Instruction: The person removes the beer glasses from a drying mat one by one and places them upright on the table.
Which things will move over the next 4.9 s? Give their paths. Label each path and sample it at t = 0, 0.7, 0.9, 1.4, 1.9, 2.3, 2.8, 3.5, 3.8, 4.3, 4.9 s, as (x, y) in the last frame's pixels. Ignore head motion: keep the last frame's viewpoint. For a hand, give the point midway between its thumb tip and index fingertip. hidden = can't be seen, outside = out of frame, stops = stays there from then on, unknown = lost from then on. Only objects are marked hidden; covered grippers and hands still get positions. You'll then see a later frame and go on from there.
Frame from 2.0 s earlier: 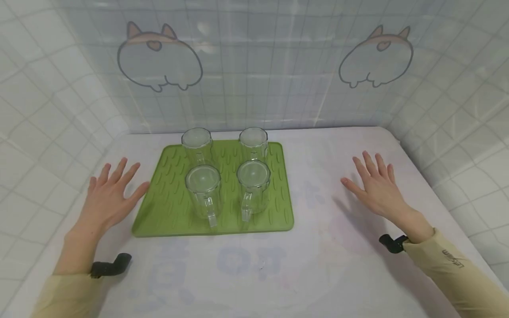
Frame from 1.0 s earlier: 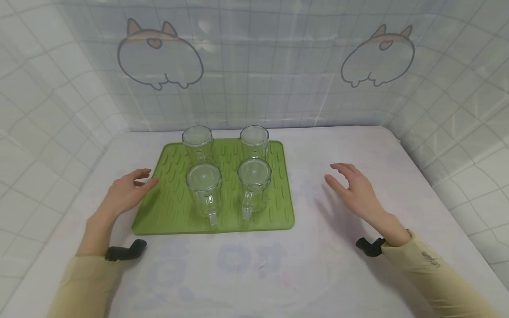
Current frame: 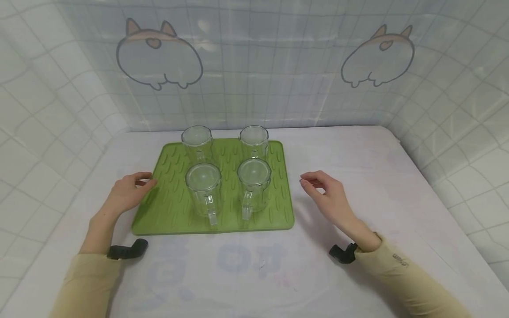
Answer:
right hand: (296, 181) (279, 191) (273, 194) (259, 201) (247, 207) (239, 208) stops

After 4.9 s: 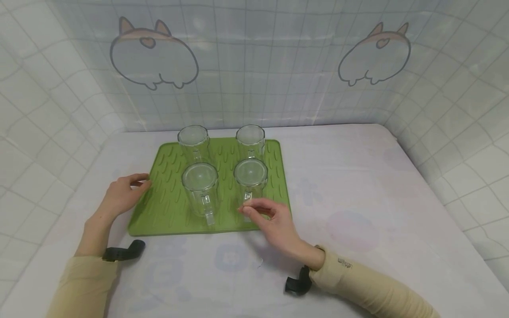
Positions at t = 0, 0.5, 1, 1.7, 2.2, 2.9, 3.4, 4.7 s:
clear glass beer mug: (251, 185) (254, 184) (260, 181) (268, 178) (272, 177) stops
left hand: (139, 179) (139, 179) (139, 179) (139, 179) (139, 179) (139, 178) (143, 170) (191, 162)
right hand: (235, 211) (238, 212) (244, 209) (254, 206) (257, 207) stops

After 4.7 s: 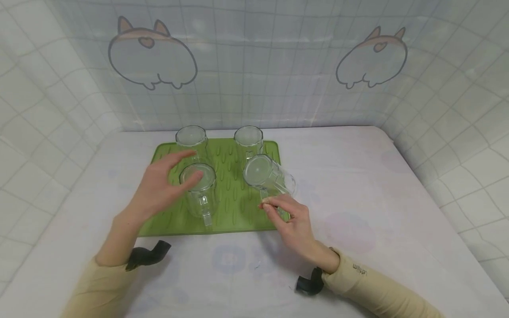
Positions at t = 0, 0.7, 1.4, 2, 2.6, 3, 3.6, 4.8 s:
clear glass beer mug: (270, 177) (269, 176) (269, 176) (268, 177) (268, 179) (268, 175) (267, 172) (262, 159)
left hand: (189, 162) (218, 167) (244, 171) (252, 169) (253, 170) (250, 169) (248, 170) (237, 158)
right hand: (256, 207) (256, 207) (256, 207) (255, 209) (254, 210) (256, 208) (264, 200) (281, 180)

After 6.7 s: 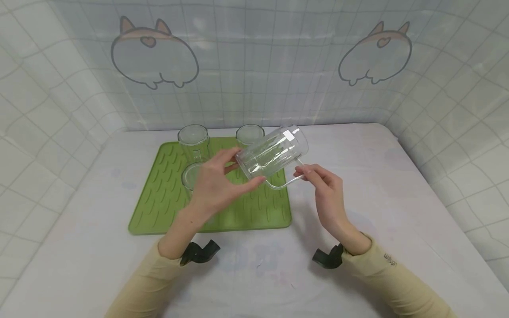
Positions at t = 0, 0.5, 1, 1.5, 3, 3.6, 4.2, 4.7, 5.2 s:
clear glass beer mug: (273, 154) (274, 156) (274, 158) (275, 161) (274, 164) (276, 162) (281, 159) (285, 156) (293, 152)
left hand: (248, 167) (249, 171) (252, 177) (253, 179) (257, 181) (252, 173) (222, 149) (172, 131) (147, 140)
right hand: (295, 169) (296, 169) (297, 170) (295, 173) (287, 180) (287, 178) (292, 176) (296, 172) (303, 165)

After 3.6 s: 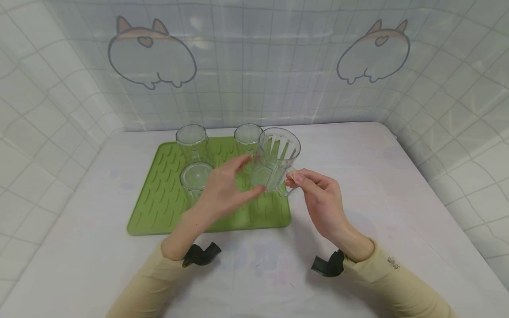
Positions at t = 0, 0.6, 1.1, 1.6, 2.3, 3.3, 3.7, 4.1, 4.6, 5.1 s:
clear glass beer mug: (274, 162) (279, 159) (284, 156) (291, 152) (306, 143) (323, 134) (328, 133) (333, 131) (337, 130) (342, 130)
left hand: (251, 173) (220, 150) (169, 132) (145, 141) (143, 162) stops
right hand: (286, 178) (290, 175) (294, 171) (302, 164) (313, 153) (329, 144) (334, 141) (340, 139) (343, 137) (348, 137)

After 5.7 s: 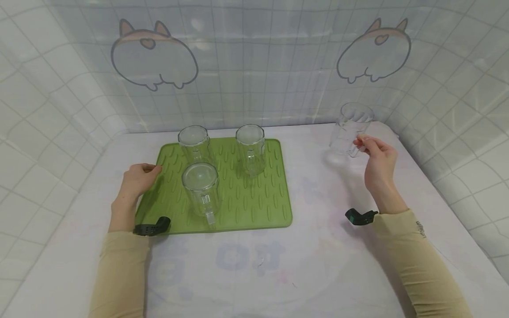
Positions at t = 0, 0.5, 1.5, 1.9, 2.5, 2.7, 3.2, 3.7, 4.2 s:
clear glass beer mug: (350, 129) (357, 130) (364, 136) stops
right hand: (357, 135) (363, 134) (369, 137) (370, 138) (373, 140) (373, 140) (382, 136) (385, 134) (377, 132)

